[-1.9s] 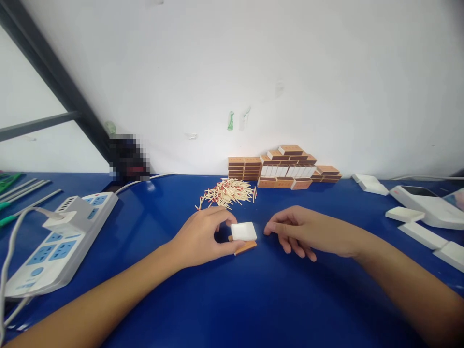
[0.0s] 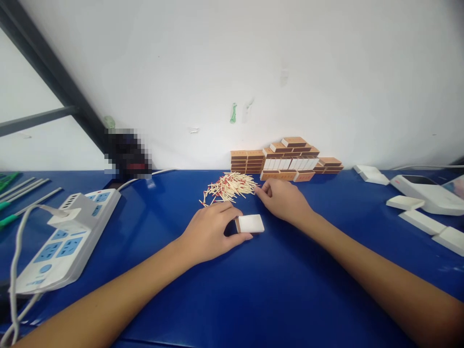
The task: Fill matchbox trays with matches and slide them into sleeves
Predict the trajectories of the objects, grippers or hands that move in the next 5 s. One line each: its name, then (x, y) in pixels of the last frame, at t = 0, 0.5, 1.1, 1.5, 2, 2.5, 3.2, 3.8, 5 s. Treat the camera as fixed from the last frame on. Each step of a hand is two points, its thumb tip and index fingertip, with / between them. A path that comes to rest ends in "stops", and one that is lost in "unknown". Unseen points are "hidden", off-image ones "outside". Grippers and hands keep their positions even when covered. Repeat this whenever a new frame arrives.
small bunch of red-tipped matches: (257, 191) (266, 195) (249, 217) (248, 222) (252, 227) (252, 225) (246, 219) hidden hidden
small bunch of red-tipped matches: hidden hidden hidden hidden hidden (247, 183) (254, 184) (254, 216) (252, 225)
left hand: (251, 236)/(243, 222) (252, 238)/(244, 220) (247, 235)/(243, 221) (247, 234)/(244, 220) (249, 239)/(246, 222) (250, 239)/(246, 222) (244, 229)/(240, 218) (247, 230)/(243, 218) (250, 235)/(244, 221)
right hand: (256, 190)/(263, 197) (271, 195)/(275, 202) (253, 214)/(257, 221) (260, 218)/(262, 223) (250, 192)/(251, 188) (251, 185)/(253, 187) (254, 185)/(261, 191) (268, 212)/(267, 220) (261, 219)/(264, 224)

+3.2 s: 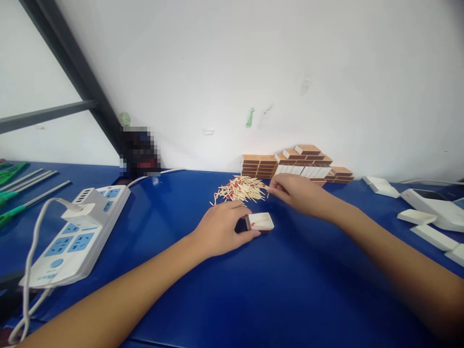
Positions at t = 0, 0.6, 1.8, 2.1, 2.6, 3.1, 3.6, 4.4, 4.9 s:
white matchbox tray: (260, 221) (263, 224) (266, 228) (263, 228) (265, 231) (269, 232) (267, 227) stops
small bunch of red-tipped matches: (267, 189) (267, 221) (265, 229) (263, 229) (265, 232) (267, 233) (267, 230) hidden hidden
small bunch of red-tipped matches: hidden hidden hidden hidden hidden hidden hidden (263, 198) (278, 203)
left hand: (258, 233)/(253, 222) (261, 235)/(256, 221) (264, 239)/(257, 225) (263, 238)/(257, 227) (265, 242)/(260, 231) (266, 242)/(261, 228) (263, 240)/(260, 225) stops
right hand: (267, 189)/(274, 195) (283, 218)/(281, 225) (276, 224)/(278, 229) (267, 223)/(268, 226) (263, 231)/(271, 239) (270, 229)/(276, 234) (279, 208)/(279, 212) (268, 199)/(270, 202) (288, 202)/(289, 208)

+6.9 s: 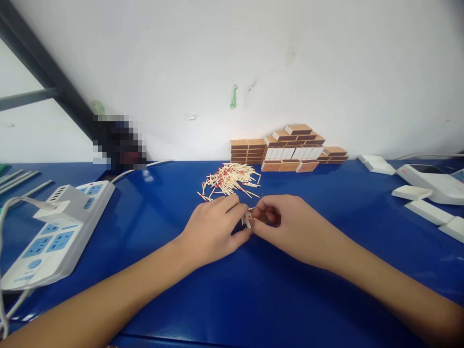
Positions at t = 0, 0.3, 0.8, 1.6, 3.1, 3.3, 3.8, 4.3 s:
right hand: (254, 223)/(263, 228) (256, 224)/(263, 230) (254, 222)/(264, 231) (261, 215)/(268, 221) (255, 196)/(261, 201) (256, 192)/(261, 197) (254, 195)/(259, 199) (263, 200)/(269, 206)

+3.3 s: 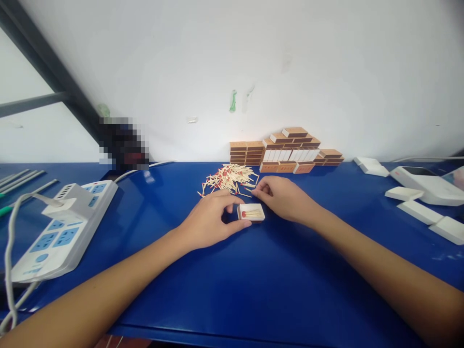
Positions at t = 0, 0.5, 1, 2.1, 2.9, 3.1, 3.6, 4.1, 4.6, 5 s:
red-tipped match: (245, 195) (247, 196) (250, 200) (250, 204) hidden hidden hidden hidden hidden hidden
right hand: (253, 192)/(258, 197) (251, 195)/(256, 198) (260, 199)/(265, 205) (253, 203)/(257, 209) (255, 189)/(259, 191) (260, 191)/(264, 194) (260, 194)/(262, 198) (256, 198)/(261, 202) (261, 196)/(264, 200) (258, 196)/(262, 197)

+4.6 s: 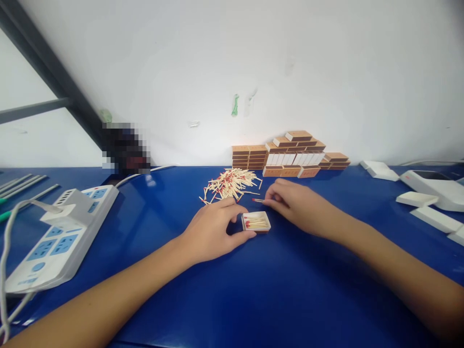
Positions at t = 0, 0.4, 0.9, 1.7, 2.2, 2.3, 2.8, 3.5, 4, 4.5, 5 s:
small bunch of red-tipped matches: (260, 201) (259, 202) (260, 203) (254, 218) hidden hidden hidden hidden hidden hidden hidden
red-tipped match: hidden hidden hidden (253, 193) (246, 194) (250, 195) (245, 192) (256, 204) (253, 214) hidden hidden
red-tipped match: hidden hidden hidden hidden hidden hidden hidden (260, 183) (260, 183) (256, 182) (262, 198)
right hand: (265, 201)/(268, 205) (262, 201)/(267, 203) (265, 200)/(267, 204) (262, 210)/(265, 218) (256, 194)/(259, 197) (259, 192)/(262, 197) (246, 192)/(252, 197) (265, 200)/(267, 207) (258, 210)/(260, 215) (260, 182)/(267, 188) (274, 196)/(275, 202)

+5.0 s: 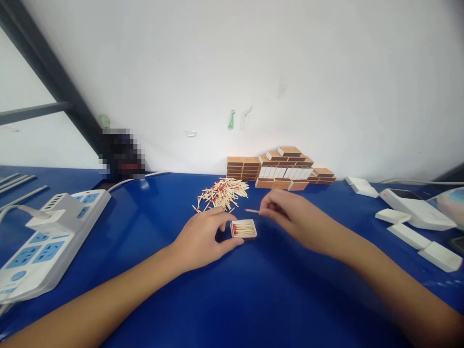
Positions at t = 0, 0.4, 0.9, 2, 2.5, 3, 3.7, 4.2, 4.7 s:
white matchbox tray: (244, 229) (243, 231) (251, 240) (247, 237) (243, 229) (243, 228) (240, 220) (243, 229) (243, 228)
red-tipped match: (252, 211) (243, 225) hidden hidden hidden hidden hidden hidden hidden
red-tipped match: hidden hidden hidden (233, 203) (242, 222) (243, 225) hidden hidden hidden
small bunch of red-tipped matches: hidden hidden hidden hidden hidden hidden hidden (243, 194) (261, 206)
left hand: (241, 240)/(237, 228) (242, 243)/(238, 232) (247, 253)/(240, 240) (244, 248)/(238, 236) (241, 239)/(235, 229) (242, 239)/(239, 227) (240, 228)/(234, 217) (243, 238)/(239, 226) (243, 238)/(239, 224)
right hand: (263, 209)/(264, 215) (252, 217)/(254, 223) (243, 210)/(246, 215) (241, 203)/(243, 208) (250, 220)/(251, 227) (253, 222)/(250, 225) (252, 196)/(253, 200) (245, 194)/(250, 202) (270, 211)/(273, 215)

